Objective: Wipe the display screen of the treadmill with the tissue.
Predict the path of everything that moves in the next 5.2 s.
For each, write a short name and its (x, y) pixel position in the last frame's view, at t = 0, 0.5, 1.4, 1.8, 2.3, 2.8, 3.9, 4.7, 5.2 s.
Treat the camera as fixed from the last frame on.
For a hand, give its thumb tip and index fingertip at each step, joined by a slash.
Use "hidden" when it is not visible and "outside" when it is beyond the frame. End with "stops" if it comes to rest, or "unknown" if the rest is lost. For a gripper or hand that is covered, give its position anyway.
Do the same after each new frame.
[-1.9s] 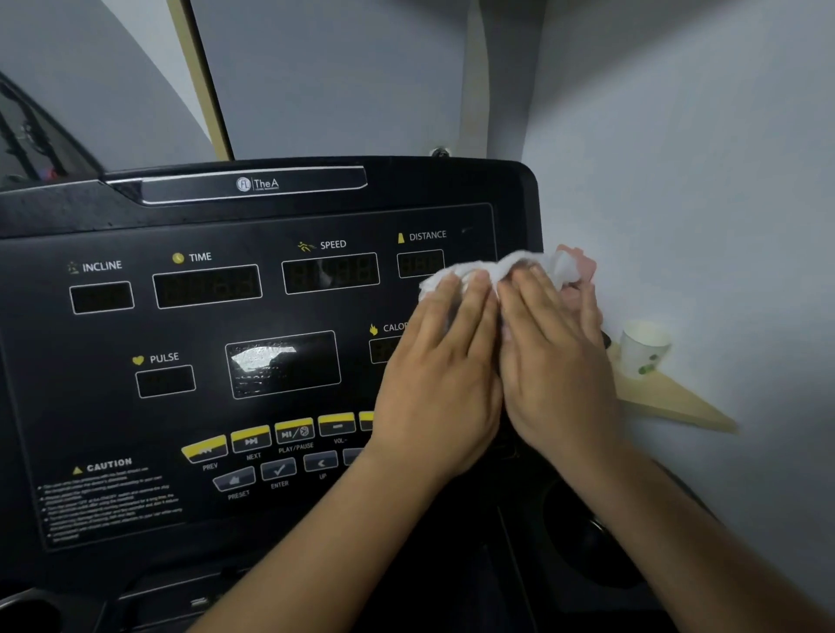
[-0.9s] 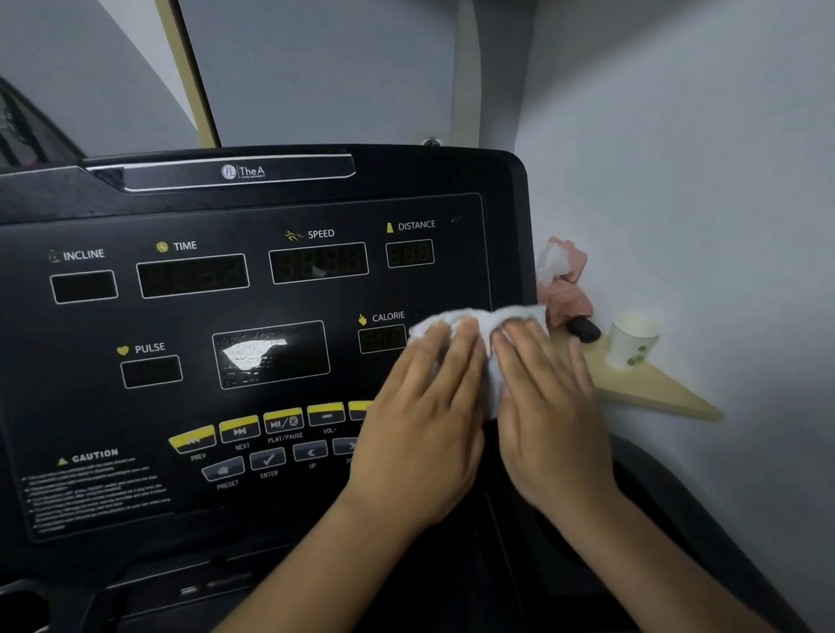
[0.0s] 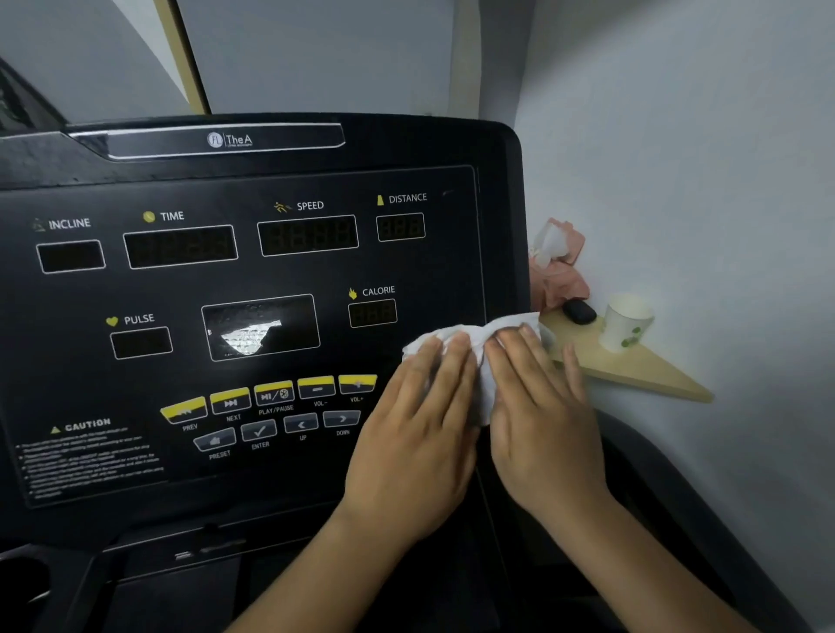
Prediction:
white tissue: (478, 348) (471, 343) (425, 351) (397, 355) (351, 350) (290, 338) (187, 356) (91, 342) (31, 374)
left hand: (474, 418)/(462, 352) (459, 409)/(452, 342) (420, 416)/(413, 355) (387, 416)/(380, 355) (349, 408)/(340, 352) (290, 393)/(273, 339) (197, 413)/(170, 355) (92, 406)/(65, 348) (14, 442)/outside
right hand: (504, 389)/(497, 337) (501, 383)/(494, 331) (448, 400)/(439, 343) (419, 421)/(410, 354) (370, 411)/(362, 348) (313, 402)/(308, 336) (218, 422)/(214, 354) (118, 407)/(123, 335) (56, 450)/(68, 367)

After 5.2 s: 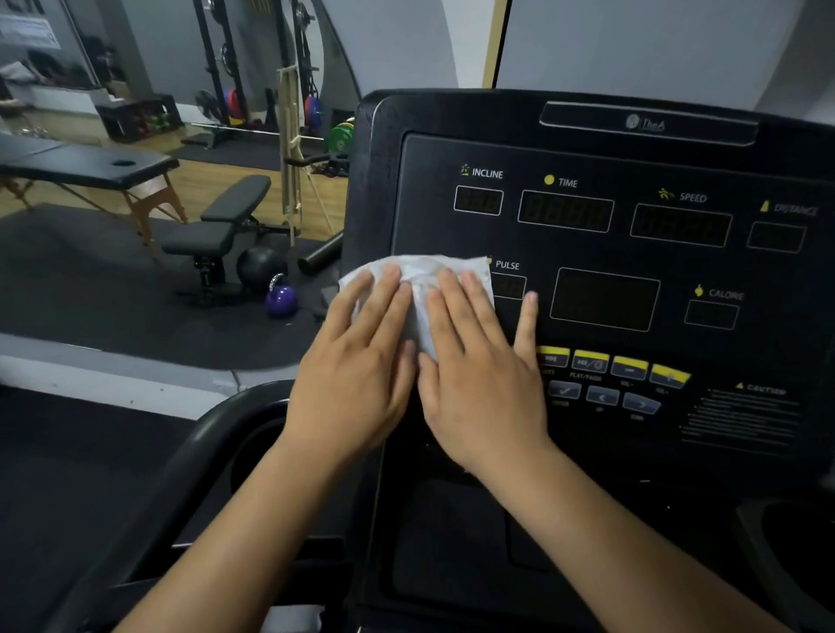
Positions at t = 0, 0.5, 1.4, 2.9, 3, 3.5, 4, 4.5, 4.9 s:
white tissue: (419, 288) (395, 301) (397, 327) (458, 336) (467, 301) (405, 292) (441, 302) (487, 320) (521, 320)
left hand: (403, 338)/(393, 284) (385, 348)/(384, 298) (386, 374)/(386, 326) (450, 379)/(453, 334) (455, 342)/(457, 300) (393, 331)/(396, 295) (436, 345)/(432, 305) (483, 367)/(477, 322) (517, 364)/(508, 319)
right hand: (424, 354)/(436, 290) (400, 376)/(409, 310) (400, 388)/(409, 331) (462, 390)/(471, 339) (470, 352)/(482, 299) (408, 346)/(422, 291) (451, 357)/(455, 305) (495, 382)/(499, 328) (531, 381)/(533, 329)

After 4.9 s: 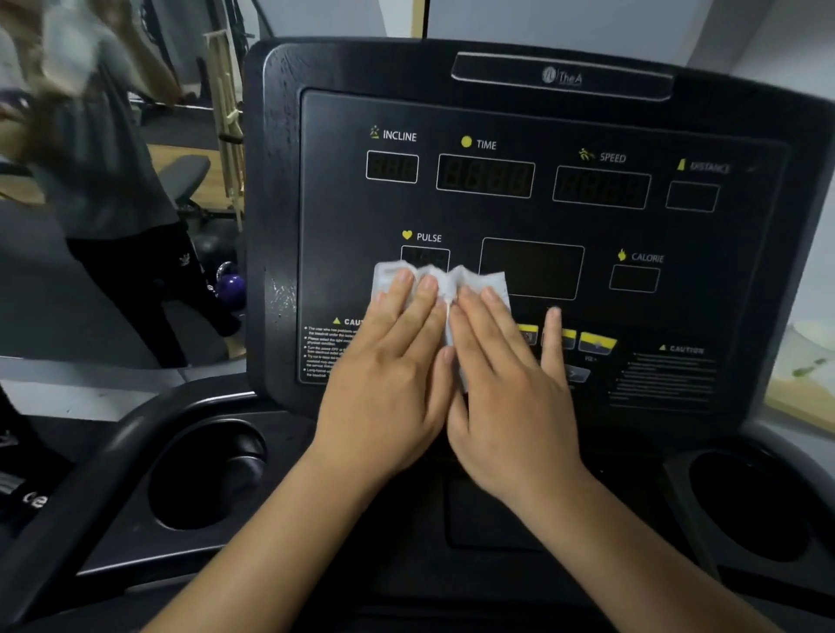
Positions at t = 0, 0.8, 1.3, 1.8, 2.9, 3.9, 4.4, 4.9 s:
white tissue: (445, 296) (534, 282) (564, 313) (590, 325) (667, 306) (734, 327) (732, 381) (710, 398)
left hand: (442, 343)/(433, 296) (526, 327)/(521, 280) (556, 361)/(554, 309) (583, 370)/(581, 317) (658, 350)/(653, 299) (732, 379)/(726, 322) (724, 432)/(733, 373) (699, 451)/(707, 393)
right hand: (457, 360)/(460, 306) (540, 339)/(544, 286) (570, 371)/(573, 315) (594, 383)/(598, 326) (660, 368)/(670, 305) (725, 389)/(738, 326) (730, 444)/(738, 373) (712, 461)/(716, 392)

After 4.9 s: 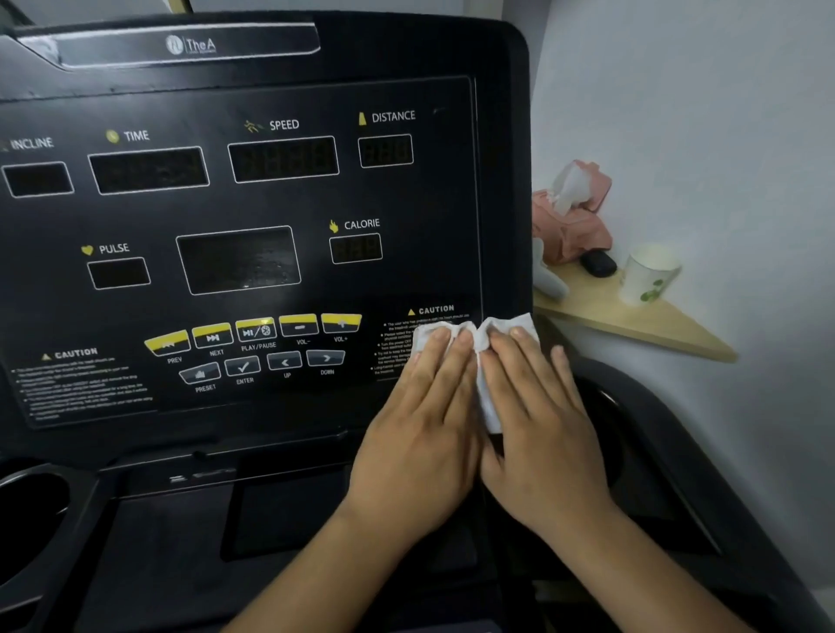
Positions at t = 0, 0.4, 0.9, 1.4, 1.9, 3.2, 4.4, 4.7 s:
white tissue: (478, 350) (453, 351) (418, 343) (377, 330) (336, 321) (247, 317) (162, 351) (145, 370)
left hand: (469, 406)/(471, 347) (445, 405)/(447, 349) (412, 395)/(409, 341) (377, 385)/(373, 331) (332, 373)/(332, 319) (247, 376)/(246, 322) (150, 408)/(152, 348) (134, 428)/(141, 365)
right hand: (484, 413)/(486, 343) (461, 411)/(462, 348) (426, 391)/(428, 336) (383, 381)/(386, 319) (340, 372)/(350, 314) (248, 374)/(264, 313) (149, 413)/(186, 343) (135, 433)/(168, 364)

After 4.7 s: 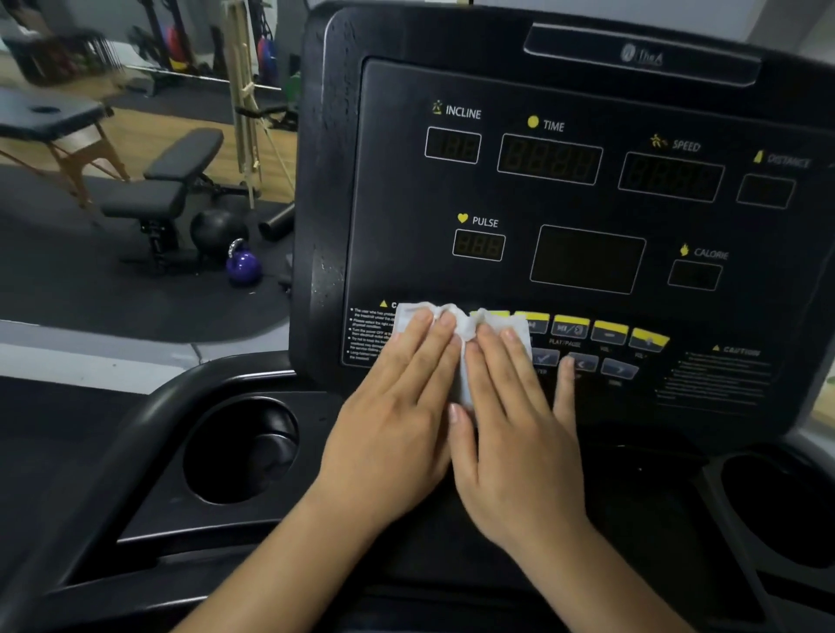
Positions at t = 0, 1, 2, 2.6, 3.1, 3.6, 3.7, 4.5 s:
white tissue: (463, 339) (393, 324) (343, 309) (356, 356) (386, 369) (426, 367) (442, 346) (519, 367)
left hand: (450, 391)/(449, 333) (382, 371)/(377, 316) (334, 360)/(334, 306) (352, 409)/(353, 354) (381, 422)/(383, 364) (422, 425)/(425, 370) (436, 404)/(438, 350) (510, 422)/(517, 365)
right hand: (459, 398)/(475, 338) (388, 384)/(405, 319) (343, 374)/(355, 308) (352, 420)/(366, 356) (382, 433)/(394, 369) (429, 433)/(434, 370) (445, 408)/(449, 344) (518, 430)/(523, 364)

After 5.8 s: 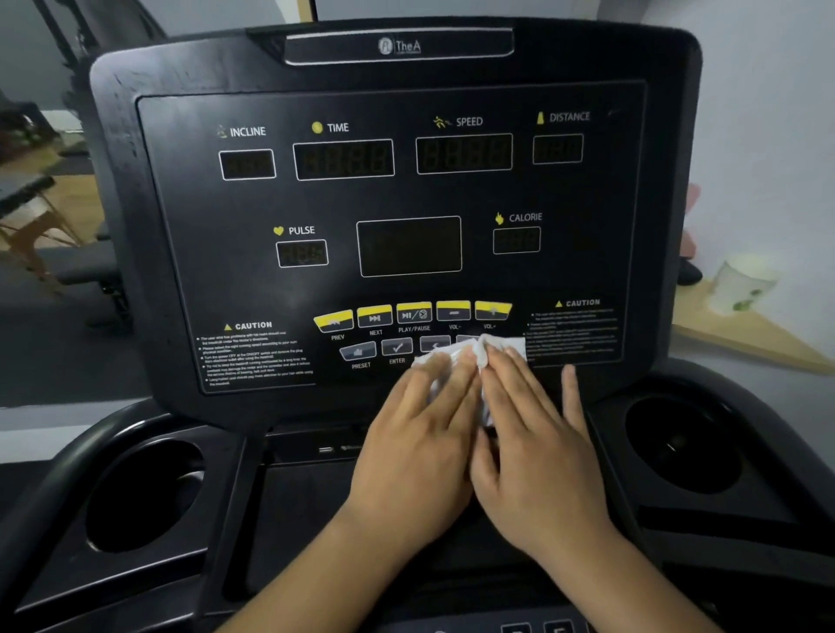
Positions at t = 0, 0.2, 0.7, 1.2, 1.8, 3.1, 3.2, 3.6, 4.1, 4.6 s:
white tissue: (479, 364) (502, 327) (533, 322) (570, 342) (603, 359) (610, 390) (607, 370) (601, 373) (589, 387) (579, 395)
left hand: (471, 421)/(478, 370) (492, 380)/(495, 332) (534, 386)/(533, 324) (567, 402)/(568, 342) (602, 418)/(605, 357) (610, 454)/(595, 394) (606, 436)/(587, 377) (608, 434)/(574, 375) (594, 444)/(566, 390) (588, 453)/(554, 393)
right hand: (480, 426)/(483, 355) (504, 383)/(506, 315) (540, 380)/(540, 313) (574, 397)/(575, 330) (607, 418)/(607, 351) (618, 443)/(613, 386) (619, 418)/(614, 368) (622, 408)/(615, 367) (611, 429)/(602, 384) (598, 440)/(589, 395)

